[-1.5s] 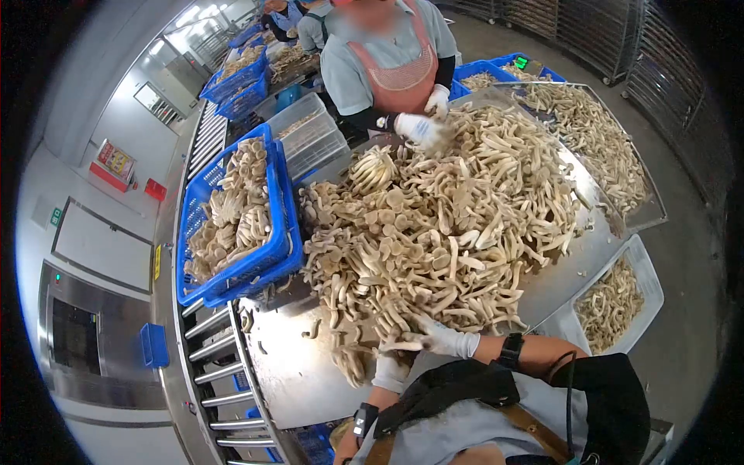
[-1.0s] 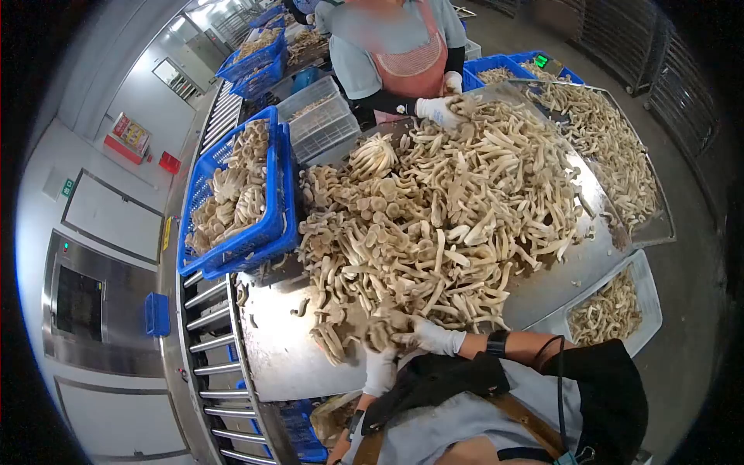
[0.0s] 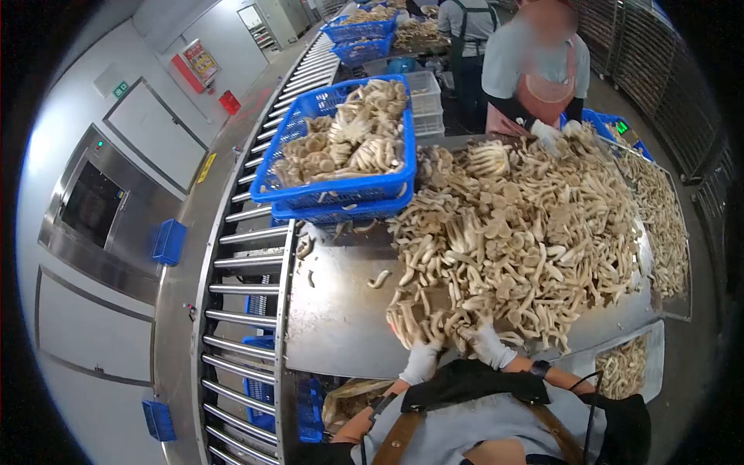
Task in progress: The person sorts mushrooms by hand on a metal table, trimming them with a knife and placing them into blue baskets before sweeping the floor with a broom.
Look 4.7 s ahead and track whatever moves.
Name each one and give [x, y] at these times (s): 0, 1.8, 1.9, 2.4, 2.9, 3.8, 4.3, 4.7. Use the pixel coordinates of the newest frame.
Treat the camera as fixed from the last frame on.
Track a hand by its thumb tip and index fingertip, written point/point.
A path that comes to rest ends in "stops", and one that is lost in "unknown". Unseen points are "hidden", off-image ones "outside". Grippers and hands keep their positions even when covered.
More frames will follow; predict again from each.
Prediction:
beige mushroom cluster: [432, 325] [428, 296] [418, 297] [454, 312] [451, 329] hidden hidden hidden
long-stemmed mushroom cluster: [465, 232] [465, 232] [465, 232] [465, 232] [465, 232] [465, 232] [471, 227] [457, 253]
left hand: [450, 341]/[440, 316] [429, 304]/[426, 294] [427, 303]/[425, 295] [462, 322]/[464, 318] [452, 337]/[456, 335] [426, 317]/[413, 297] [459, 231]/[458, 229] [481, 273]/[471, 248]
right hand: [459, 333]/[463, 313] [443, 311]/[439, 300] [450, 306]/[446, 298] [456, 306]/[455, 304] [461, 327]/[470, 298] [475, 254]/[479, 246] [479, 242]/[488, 224] [479, 249]/[471, 247]

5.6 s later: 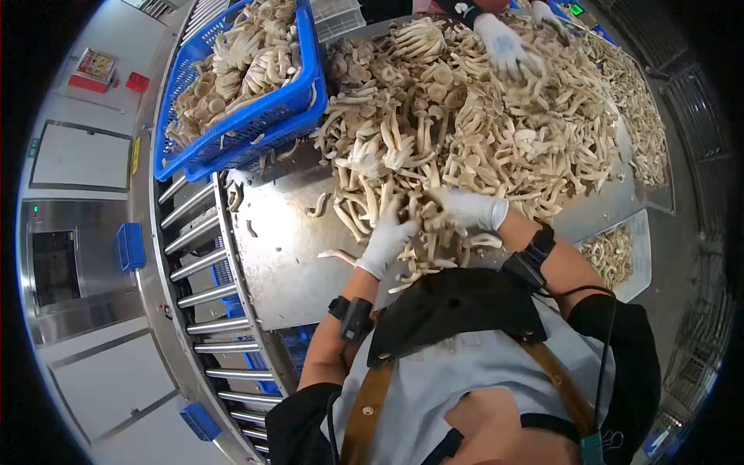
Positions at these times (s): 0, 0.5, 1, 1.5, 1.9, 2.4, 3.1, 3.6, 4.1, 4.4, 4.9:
long-stemmed mushroom cluster: [370, 157] [370, 157] [370, 157] [370, 157] [370, 157] [370, 157] [370, 157] [370, 157] [370, 144] [381, 148] [396, 159]
left hand: [408, 211]/[392, 184] [420, 177]/[418, 162] [412, 189]/[421, 181] [409, 183]/[400, 166] [412, 175]/[406, 155] [391, 167]/[394, 159] [400, 212]/[399, 207] [403, 202]/[395, 188] [364, 155]/[374, 158] [372, 154]/[392, 142] [416, 170]/[397, 156]
right hand: [424, 205]/[423, 187] [412, 172]/[411, 162] [435, 177]/[431, 162] [414, 156]/[424, 146] [415, 163]/[412, 153] [418, 162]/[411, 147] [417, 212]/[409, 186] [417, 192]/[411, 181] [387, 168]/[389, 148] [405, 195]/[399, 151] [443, 163]/[444, 137]

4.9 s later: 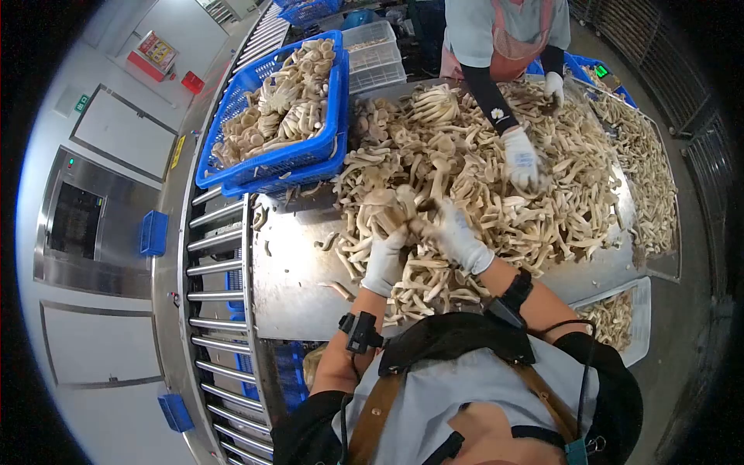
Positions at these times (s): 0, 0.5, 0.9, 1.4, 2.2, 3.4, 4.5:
long-stemmed mushroom cluster: [386, 213] [417, 209] [408, 220] [434, 220] [448, 218] [449, 230] hidden
left hand: [398, 224]/[388, 211] [427, 225]/[416, 205] [405, 223]/[405, 207] [448, 232]/[440, 211] [444, 235]/[441, 217] [440, 245]/[442, 240] [425, 203]/[413, 194]
right hand: [420, 221]/[427, 199] [452, 209]/[444, 191] [467, 228]/[455, 198] [461, 224]/[454, 205] [473, 221]/[462, 203] [473, 243]/[463, 217] [529, 223]/[527, 213]

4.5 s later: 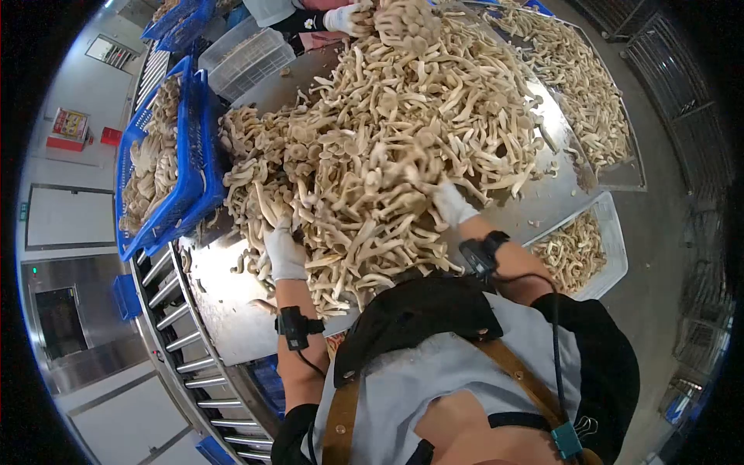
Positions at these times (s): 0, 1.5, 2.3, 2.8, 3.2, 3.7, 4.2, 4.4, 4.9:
small brown-capped mushroom cluster: hidden [313, 168] [328, 198] [335, 214] [329, 211] [340, 188] [350, 200] hidden hidden
fan-shaped mushroom cluster: hidden [440, 129] [440, 129] [440, 129] [440, 129] [440, 129] [446, 120] [432, 143] [383, 167]
left hand: [280, 213]/[271, 205] [339, 178]/[336, 166] [366, 216]/[362, 204] [357, 221]/[358, 209] [356, 234]/[357, 222] [346, 216]/[339, 199] [353, 195]/[356, 189] [401, 178]/[383, 150] [397, 215]/[384, 187]
right hand: [421, 184]/[419, 171] [356, 168]/[344, 145] [393, 180]/[384, 161] [376, 206]/[372, 183] [366, 216]/[357, 192] [351, 209]/[346, 181] [459, 128]/[458, 118] [450, 159]/[441, 143] [412, 177]/[386, 172]

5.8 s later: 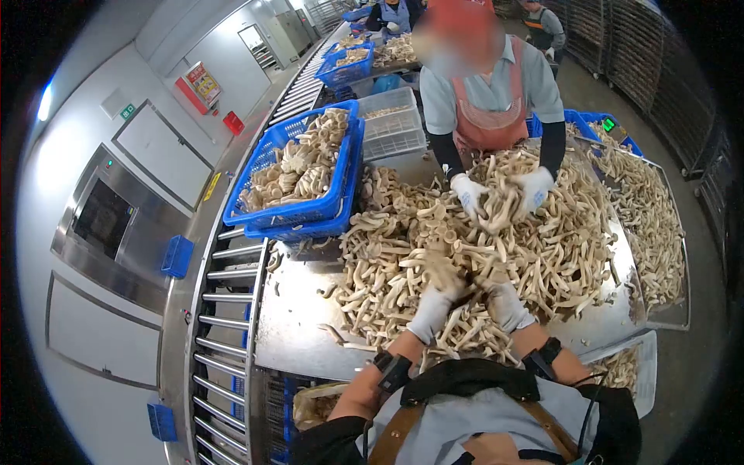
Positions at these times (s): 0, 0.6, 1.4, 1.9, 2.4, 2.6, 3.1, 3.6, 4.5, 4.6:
fan-shaped mushroom cluster: [451, 277] [459, 258] hidden hidden hidden hidden hidden hidden hidden hidden
left hand: [463, 288]/[464, 284] [459, 275]/[450, 264] [385, 278]/[381, 269] [433, 337]/[441, 314] [438, 314]/[417, 283] [462, 295]/[453, 265] [448, 304]/[446, 280] [449, 292]/[437, 280] [456, 275]/[447, 254] [448, 281]/[440, 264]
right hand: [478, 286]/[472, 283] [488, 258]/[488, 239] [494, 289]/[494, 264] [497, 310]/[501, 293] [451, 295]/[447, 284] [463, 282]/[455, 276] [537, 251]/[539, 233] [463, 268]/[466, 252] [461, 267]/[453, 258] [459, 269]/[452, 262]

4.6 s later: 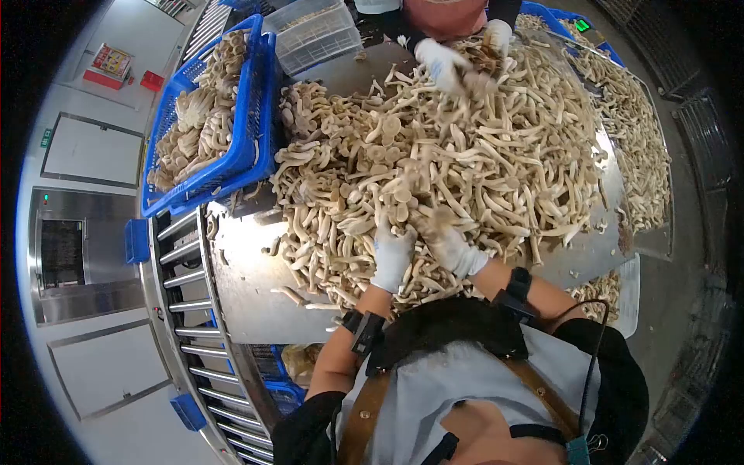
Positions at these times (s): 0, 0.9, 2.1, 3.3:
left hand: [407, 227]/[394, 204] [387, 251]/[392, 241] [382, 196]/[382, 190] [362, 244]/[355, 234]
right hand: [421, 212]/[409, 199] [443, 230]/[444, 214] [409, 242]/[404, 229] [478, 190]/[477, 163]

